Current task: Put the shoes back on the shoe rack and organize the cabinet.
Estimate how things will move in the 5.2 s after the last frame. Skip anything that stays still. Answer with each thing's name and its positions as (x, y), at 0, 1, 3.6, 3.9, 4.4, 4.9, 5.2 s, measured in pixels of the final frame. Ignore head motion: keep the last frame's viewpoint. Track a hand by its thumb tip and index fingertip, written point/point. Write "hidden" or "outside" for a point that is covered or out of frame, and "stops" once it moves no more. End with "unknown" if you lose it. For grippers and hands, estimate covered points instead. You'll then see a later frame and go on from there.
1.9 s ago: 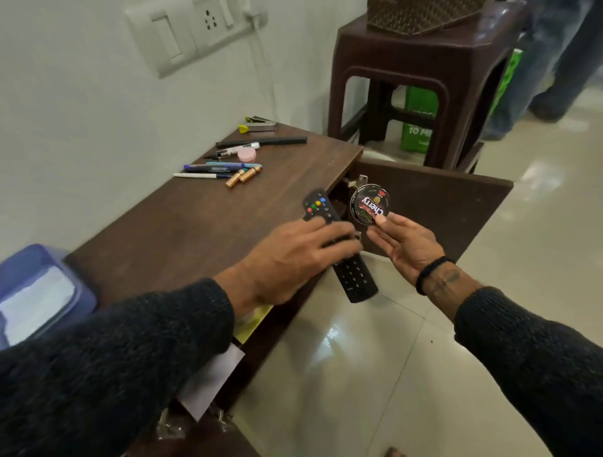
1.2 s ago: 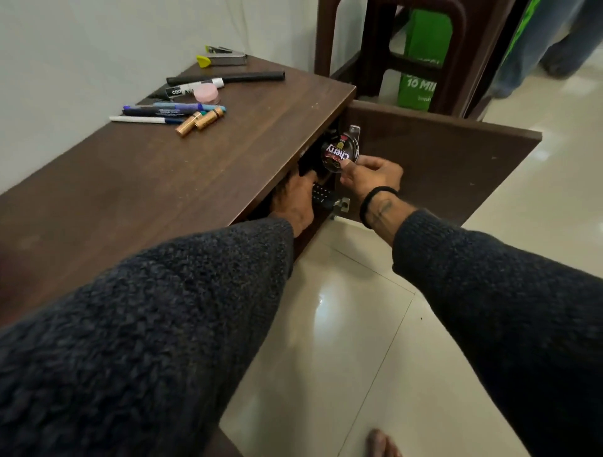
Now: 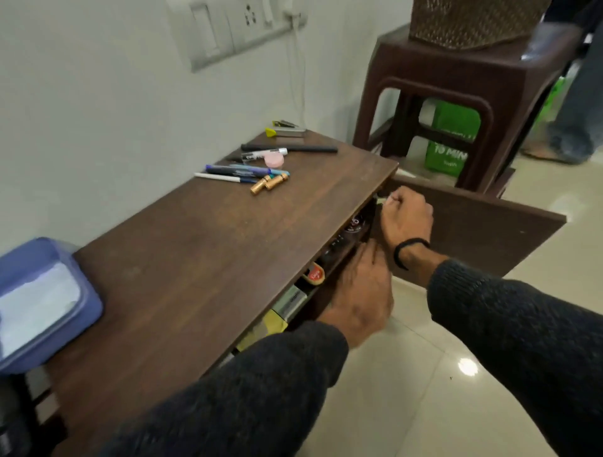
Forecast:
long black stick pen: (290, 148) (290, 152) (267, 385) (263, 382) hidden hidden hidden
left hand: (386, 275)/(383, 242) (217, 174)/(226, 156) unknown
right hand: (395, 203)/(388, 208) (326, 166)/(326, 146) (279, 395)/(278, 395) (267, 388)/(272, 384) (310, 365)/(308, 357) (319, 223)/(319, 219) (294, 179)/(296, 168)

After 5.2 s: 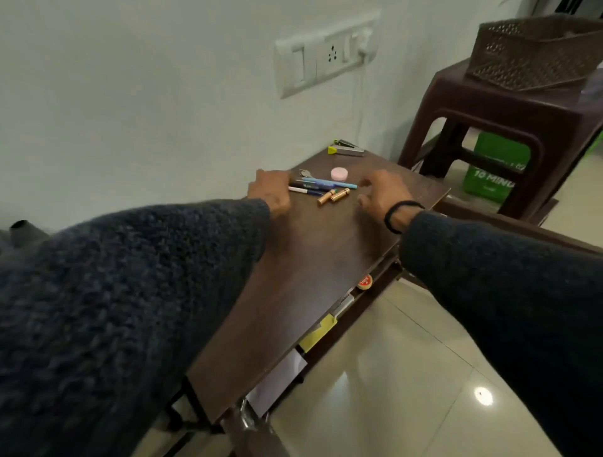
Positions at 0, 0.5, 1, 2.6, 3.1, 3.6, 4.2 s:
light blue pen: (330, 183) (328, 184) (345, 174) (323, 349) (319, 348) (324, 353) (324, 353)
white pen with blue cap: (301, 190) (299, 189) (295, 191) hidden hidden (310, 359) (310, 359)
left hand: (284, 190)/(293, 181) (284, 188)/(289, 180) (281, 189)/(279, 189) unknown
right hand: (361, 195)/(361, 185) (354, 191)/(354, 187) (373, 187)/(371, 180) (332, 354)/(335, 351) (330, 359)/(329, 353) (370, 353)/(366, 347) (377, 216)/(377, 209)

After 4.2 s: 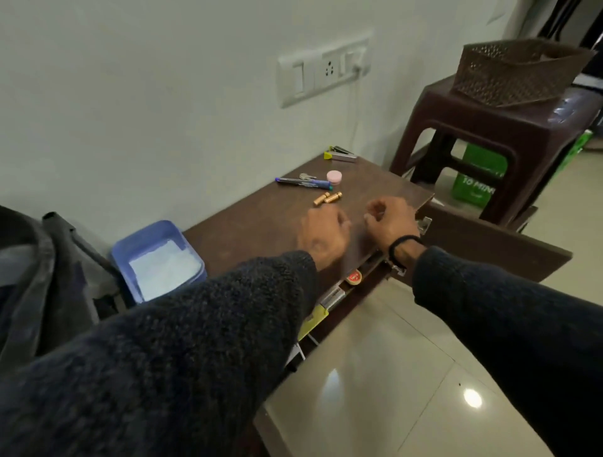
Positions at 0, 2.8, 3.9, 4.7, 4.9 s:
clear pen with purple-blue cap: (303, 181) (303, 181) (310, 193) (359, 237) (409, 308)
black marker pen: (304, 185) (304, 185) (318, 196) (380, 220) (408, 261)
left hand: (347, 222)/(346, 223) (354, 351)/(356, 364) (303, 195)/(307, 192) (361, 238)/(359, 231) (415, 327)/(422, 319)
right hand: (365, 217)/(366, 211) (366, 313)/(364, 315) (337, 196)/(332, 193) (398, 253)/(396, 246) (425, 298)/(423, 290)

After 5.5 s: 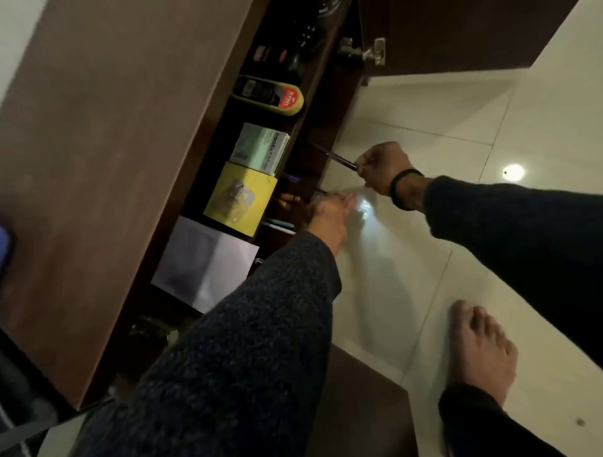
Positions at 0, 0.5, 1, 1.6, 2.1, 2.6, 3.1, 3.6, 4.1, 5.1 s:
black marker pen: (339, 159) (323, 168) hidden hidden hidden hidden hidden hidden hidden hidden
small silver keys: outside outside outside outside outside outside (384, 147) hidden hidden hidden
small round pink container: outside outside outside outside outside outside (378, 97) (339, 114) (314, 125) (314, 125)
left hand: (347, 202)/(354, 193) (313, 181)/(312, 194) (327, 174)/(333, 178) outside outside outside (379, 140)/(384, 144) unknown
right hand: (362, 171)/(356, 170) (325, 154)/(331, 150) (356, 153)/(353, 150) outside outside outside (375, 115)/(376, 89) unknown

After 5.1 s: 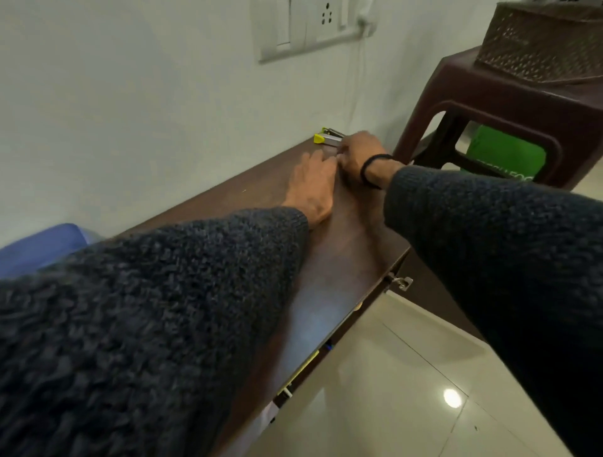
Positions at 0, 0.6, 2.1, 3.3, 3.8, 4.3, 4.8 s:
brown wooden cabinet door: (443, 292) (443, 292) (443, 292) (500, 298) (419, 274) (393, 292) (393, 292)
left hand: (324, 183)/(330, 172) (331, 187)/(335, 172) (362, 365)/(363, 322) (533, 374)/(580, 326) (399, 350)/(405, 296) (303, 447)/(325, 375) outside
right hand: (340, 158)/(341, 152) (340, 160)/(347, 161) (368, 301)/(373, 296) (557, 349)/(557, 340) (391, 319)/(394, 311) (328, 450)/(320, 425) outside

